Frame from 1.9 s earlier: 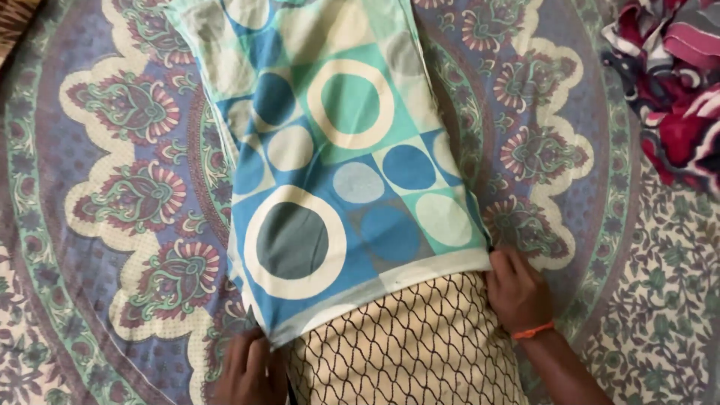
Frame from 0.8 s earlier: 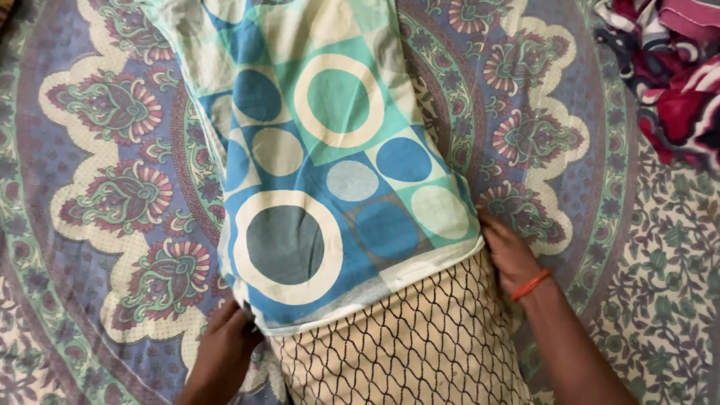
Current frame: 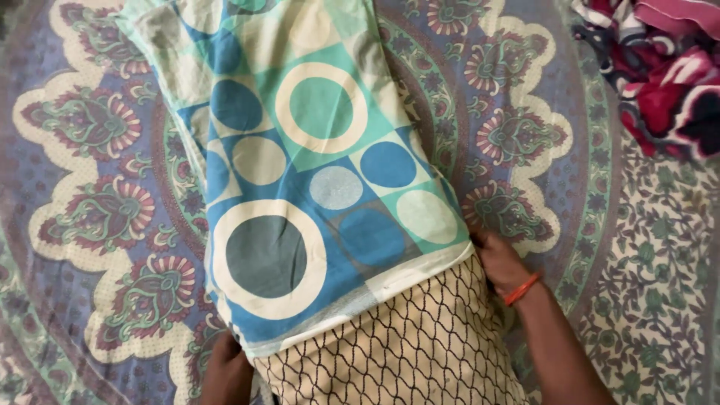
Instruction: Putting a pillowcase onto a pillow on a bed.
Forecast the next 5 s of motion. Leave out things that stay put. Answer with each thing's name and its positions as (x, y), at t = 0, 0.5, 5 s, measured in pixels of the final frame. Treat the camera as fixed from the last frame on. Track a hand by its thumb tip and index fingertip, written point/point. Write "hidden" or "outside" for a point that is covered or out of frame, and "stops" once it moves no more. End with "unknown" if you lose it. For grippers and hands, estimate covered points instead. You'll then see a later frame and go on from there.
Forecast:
blue and green circle-patterned pillowcase: (302, 152) (294, 150) (304, 124)
beige pillow with black net pattern: (382, 343) (382, 343) (565, 179)
left hand: (261, 337)/(266, 324) (238, 344)/(233, 329) (188, 150)/(170, 143)
right hand: (460, 246)/(449, 237) (471, 245)/(467, 237) (450, 189)/(495, 164)

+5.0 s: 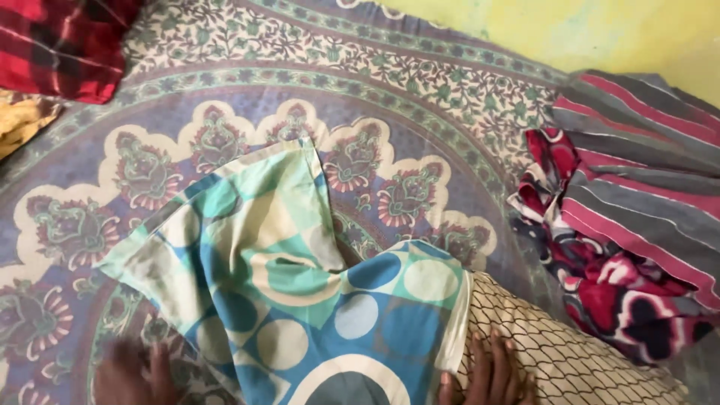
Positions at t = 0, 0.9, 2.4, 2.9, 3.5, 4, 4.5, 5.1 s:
blue and green circle-patterned pillowcase: (287, 298) (256, 313) (265, 273) (270, 275) (268, 296) (273, 285) (290, 284) (280, 275)
beige pillow with black net pattern: (540, 354) (567, 367) (547, 376) outside (500, 404) (503, 370) outside (543, 387)
left hand: (166, 349)/(148, 344) (177, 220)/(156, 193) (304, 362)/(291, 344) outside outside outside (399, 369)/(395, 363) (445, 255)/(442, 244)
right hand: (445, 368)/(477, 337) (463, 321)/(486, 309) (442, 303)/(469, 292) (456, 359)/(470, 355) outside outside outside (482, 281)/(502, 283)

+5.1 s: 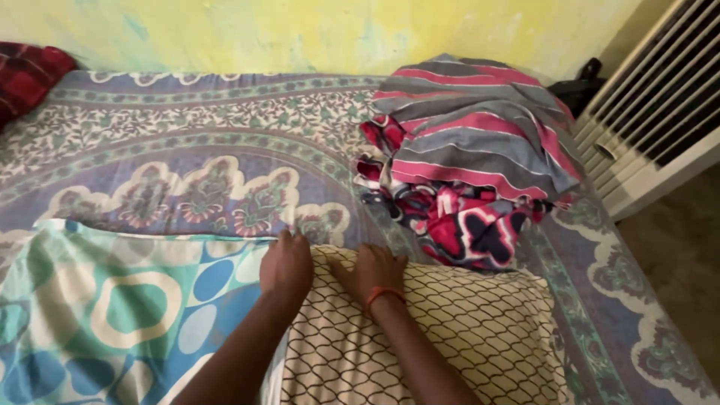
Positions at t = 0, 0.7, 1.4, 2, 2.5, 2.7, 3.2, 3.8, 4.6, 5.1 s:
blue and green circle-patterned pillowcase: (129, 326) (168, 314) (166, 317) (163, 339) (145, 340) (132, 348) (146, 345) (159, 340) (148, 355) (152, 363)
beige pillow with black net pattern: (405, 337) (425, 344) (426, 352) (409, 373) (385, 390) (375, 395) outside outside (371, 398) (398, 364)
left hand: (301, 253)/(299, 245) (328, 237)/(324, 231) (333, 240)/(330, 237) (344, 250)/(341, 244) outside (262, 400)/(259, 381) outside outside outside (318, 385)/(311, 344)
right hand: (329, 262)/(358, 258) (351, 256)/(358, 254) (353, 254)/(359, 257) (343, 255)/(347, 255) (307, 315)/(313, 288) (278, 393)/(282, 351) outside outside outside/(321, 373) (327, 321)/(353, 317)

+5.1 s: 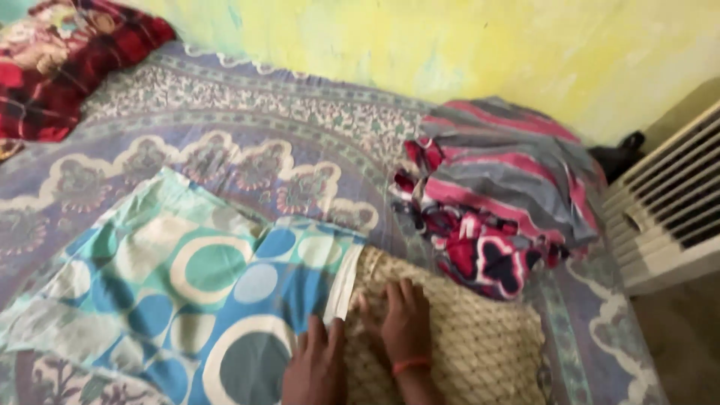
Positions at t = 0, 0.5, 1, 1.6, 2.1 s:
blue and green circle-patterned pillowcase: (197, 309) (201, 303) (202, 304) (219, 289) (217, 295)
beige pillow with black net pattern: (422, 343) (428, 330) (432, 340) (428, 357) (420, 363)
left hand: (338, 358)/(336, 319) (363, 326)/(355, 320) (371, 246)/(370, 237) (406, 248)/(405, 248) (363, 320)/(361, 308)
right hand: (361, 296)/(384, 297) (374, 298)/(387, 301) (382, 298)/(395, 293) (385, 298)/(391, 296) (394, 295)/(392, 295)

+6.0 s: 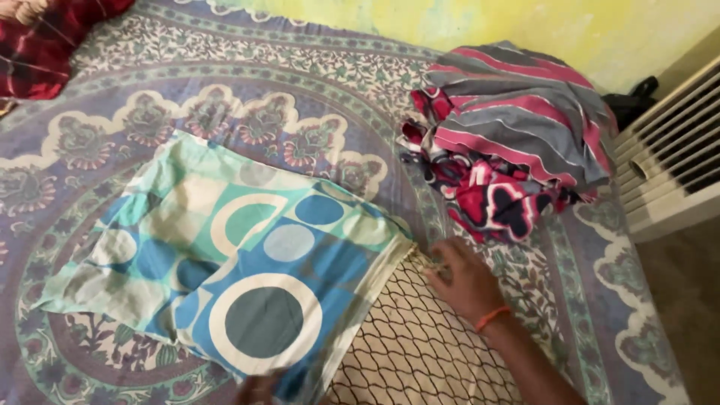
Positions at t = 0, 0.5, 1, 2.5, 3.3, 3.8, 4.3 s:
blue and green circle-patterned pillowcase: hidden (238, 262) (238, 260) (219, 251) (249, 249) (249, 216) (238, 212)
beige pillow with black net pattern: (399, 343) (399, 343) (404, 344) (407, 322) (457, 276) (459, 274) (445, 287)
right hand: (426, 274)/(439, 262) (417, 262)/(415, 255) (418, 265)/(432, 268) (381, 217)/(389, 198) (380, 222)/(400, 219) (371, 224)/(397, 212) (361, 222)/(384, 213)

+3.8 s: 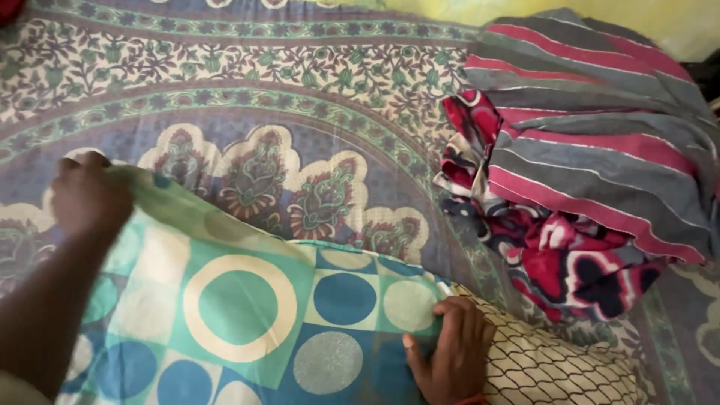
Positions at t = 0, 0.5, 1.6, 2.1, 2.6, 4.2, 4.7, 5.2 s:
blue and green circle-patterned pillowcase: (242, 326) (222, 354) (193, 404) outside (200, 404) (208, 387) outside (219, 372)
beige pillow with black net pattern: (518, 366) (501, 386) outside outside hidden outside outside outside
left hand: (131, 183)/(111, 171) outside/(362, 401) outside outside outside outside (425, 385)/(421, 348) (439, 282)/(437, 276)
right hand: (404, 334)/(438, 309) (392, 337)/(423, 319) (430, 278)/(436, 265) outside unknown

